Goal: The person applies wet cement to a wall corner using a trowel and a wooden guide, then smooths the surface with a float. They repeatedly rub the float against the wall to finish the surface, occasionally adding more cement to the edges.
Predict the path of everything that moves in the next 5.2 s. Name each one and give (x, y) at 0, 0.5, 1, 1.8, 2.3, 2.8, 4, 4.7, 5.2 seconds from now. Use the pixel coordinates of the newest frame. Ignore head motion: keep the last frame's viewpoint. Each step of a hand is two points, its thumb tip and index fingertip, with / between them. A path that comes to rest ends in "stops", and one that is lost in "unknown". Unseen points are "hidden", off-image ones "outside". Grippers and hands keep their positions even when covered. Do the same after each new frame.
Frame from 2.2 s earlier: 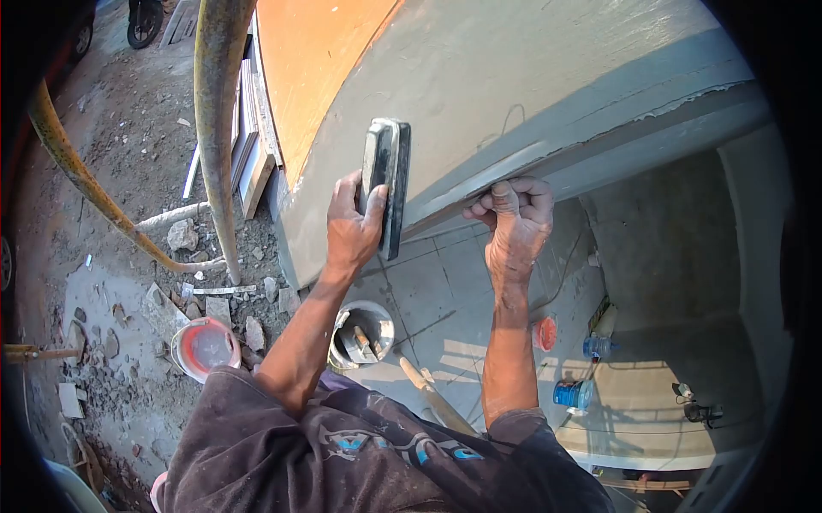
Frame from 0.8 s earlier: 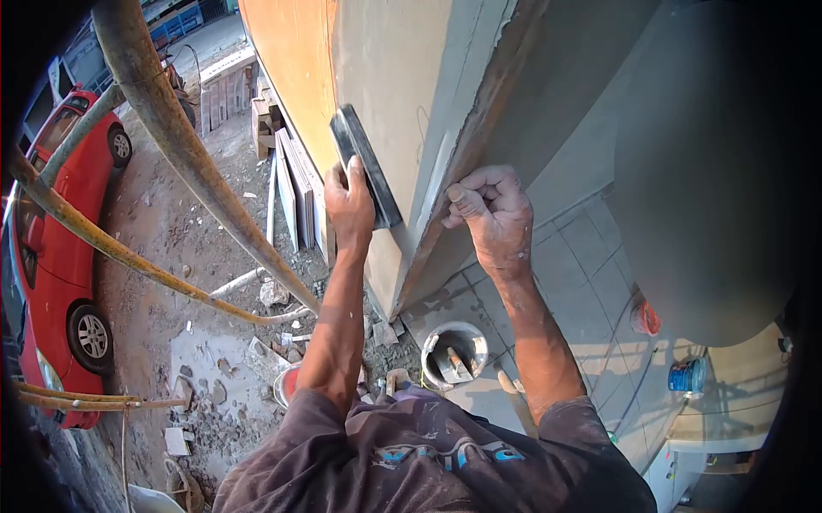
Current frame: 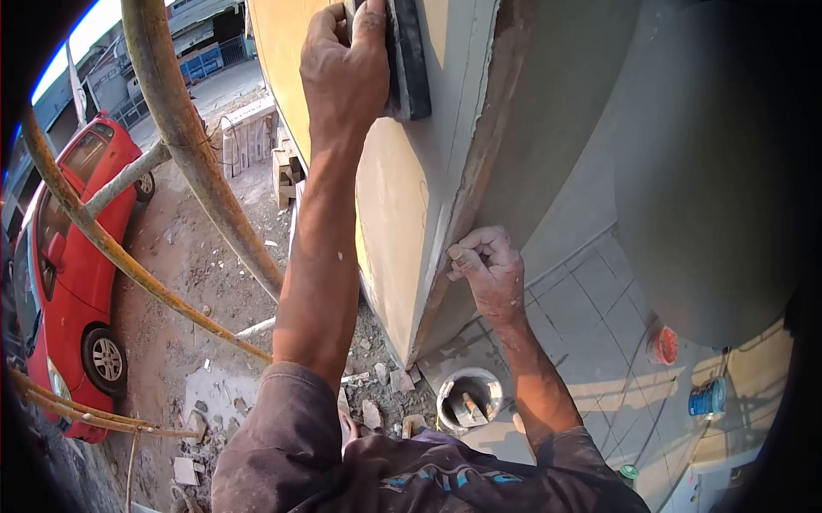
black rectangular plastering float: (401, 45) (367, 29) (391, 266) (381, 242) (370, 227) (361, 216) (378, 205) (349, 64) hidden
left hand: (379, 22)/(364, 37) (352, 26)/(346, 39) (381, 256)/(376, 249) (377, 235)/(370, 230) outside (367, 235)/(359, 232) (366, 195)/(363, 188) (340, 53)/(335, 61) unknown
right hand: (452, 251)/(462, 247) (452, 249)/(462, 246) (454, 251)/(464, 247) (456, 254)/(463, 252) (449, 253)/(454, 248) (464, 265)/(469, 261) (456, 251)/(464, 249) stops

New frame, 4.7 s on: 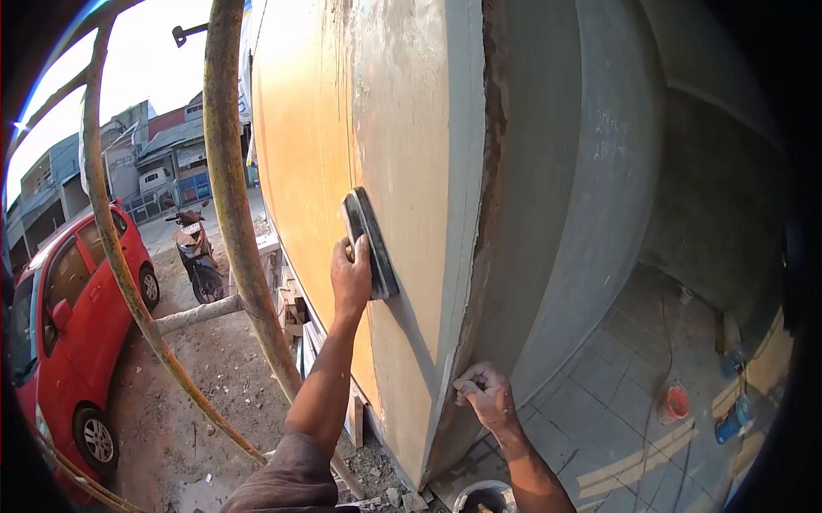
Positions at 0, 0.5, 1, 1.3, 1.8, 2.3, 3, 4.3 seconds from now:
black rectangular plastering float: (370, 244) (354, 43) (377, 192) (343, 120) (350, 120) (358, 83) (369, 197) (395, 348)
left hand: (364, 236)/(358, 239) (348, 33)/(344, 56) (370, 183)/(363, 184) (338, 111)/(334, 131) (346, 117)/(340, 131) (352, 79)/(342, 90) (360, 178)/(352, 179) (393, 350)/(384, 342)

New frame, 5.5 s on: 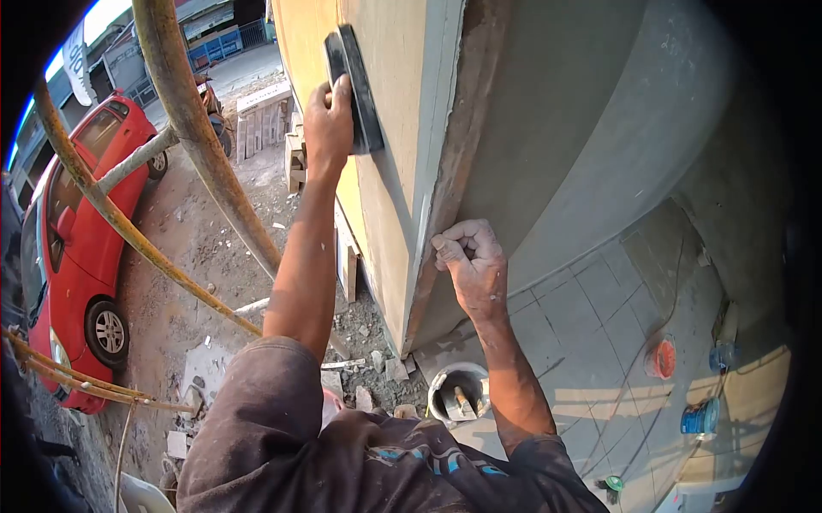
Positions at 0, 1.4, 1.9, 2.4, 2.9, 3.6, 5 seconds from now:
black rectangular plastering float: (353, 90) (370, 193) (387, 197) (378, 184) (372, 195) (392, 231) (363, 121)
left hand: (346, 87)/(338, 93) (363, 186)/(360, 183) (376, 198)/(366, 187) (372, 191)/(364, 184) (367, 202)/(365, 201) (381, 233)/(372, 222) (356, 122)/(353, 122)

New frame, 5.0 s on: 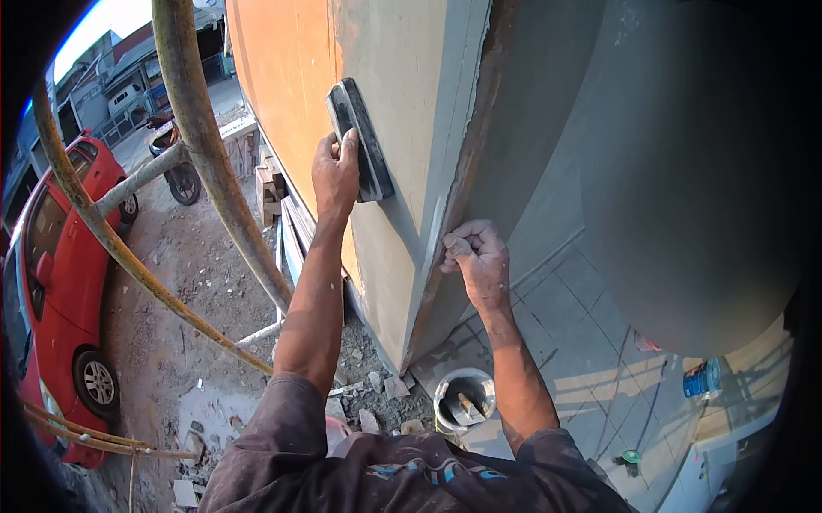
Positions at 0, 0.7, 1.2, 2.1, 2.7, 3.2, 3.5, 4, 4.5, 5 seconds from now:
black rectangular plastering float: (361, 140) (380, 230) (366, 172) (374, 131) (374, 177) outside (363, 106) (397, 177) (401, 181) (435, 132)
left hand: (357, 140)/(350, 141) (376, 220)/(366, 211) (362, 164)/(357, 164) (368, 114)/(360, 111) (368, 164)/(359, 154) outside (356, 91)/(350, 90) (392, 171)/(379, 151) (398, 174)/(380, 152) (427, 151)/(404, 130)

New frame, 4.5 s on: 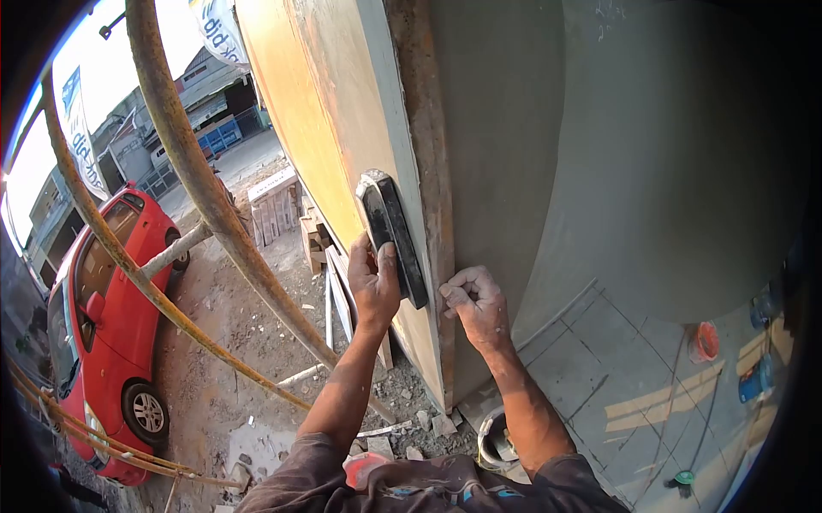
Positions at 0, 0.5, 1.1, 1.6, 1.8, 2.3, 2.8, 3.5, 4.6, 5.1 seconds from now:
black rectangular plastering float: (392, 239) (402, 194) (423, 320) (412, 315) (393, 246) (405, 266) (404, 296) (402, 286) (412, 304) (421, 315)
left hand: (386, 234)/(371, 214) (395, 214)/(377, 195) (419, 321)/(406, 309) (408, 307)/(400, 298) (389, 256)/(383, 250) (395, 274)/(389, 267) (397, 286)/(393, 283) (397, 286)/(389, 279) (409, 298)/(393, 286) (424, 320)/(403, 300)
right hand: (445, 287)/(452, 285) (444, 286)/(452, 284) (443, 285)/(455, 282) (447, 286)/(457, 282) (446, 286)/(458, 281) (446, 286)/(456, 280) (445, 287)/(456, 282) (442, 287)/(452, 284) (451, 288)/(464, 285) (457, 289)/(470, 287)

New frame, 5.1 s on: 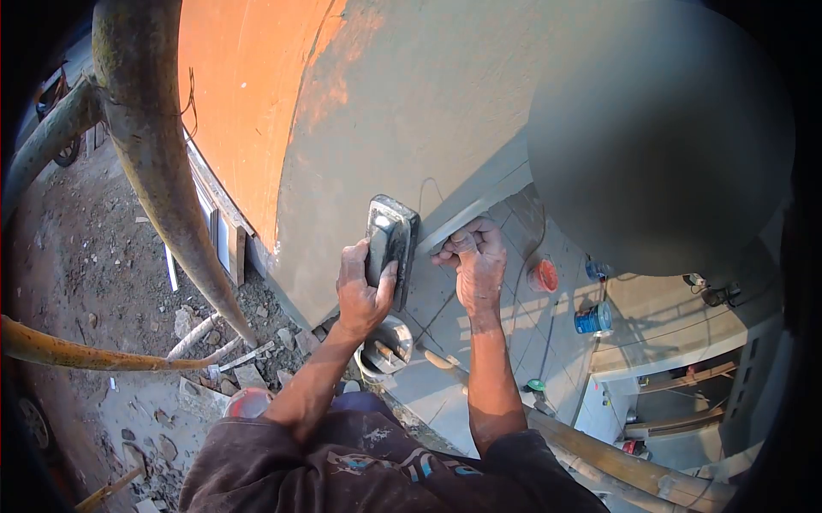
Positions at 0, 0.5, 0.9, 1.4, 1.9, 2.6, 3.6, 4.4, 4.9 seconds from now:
black rectangular plastering float: (390, 251) (356, 235) (347, 212) (354, 228) (387, 233) (335, 203) (393, 227) (330, 196) (317, 180)
left hand: (391, 257)/(366, 231) (358, 235)/(335, 215) (344, 208)/(327, 200) (351, 219)/(332, 208) (378, 216)/(358, 205) (332, 188)/(319, 193) (387, 209)/(366, 191) (330, 189)/(315, 185) (318, 174)/(300, 171)

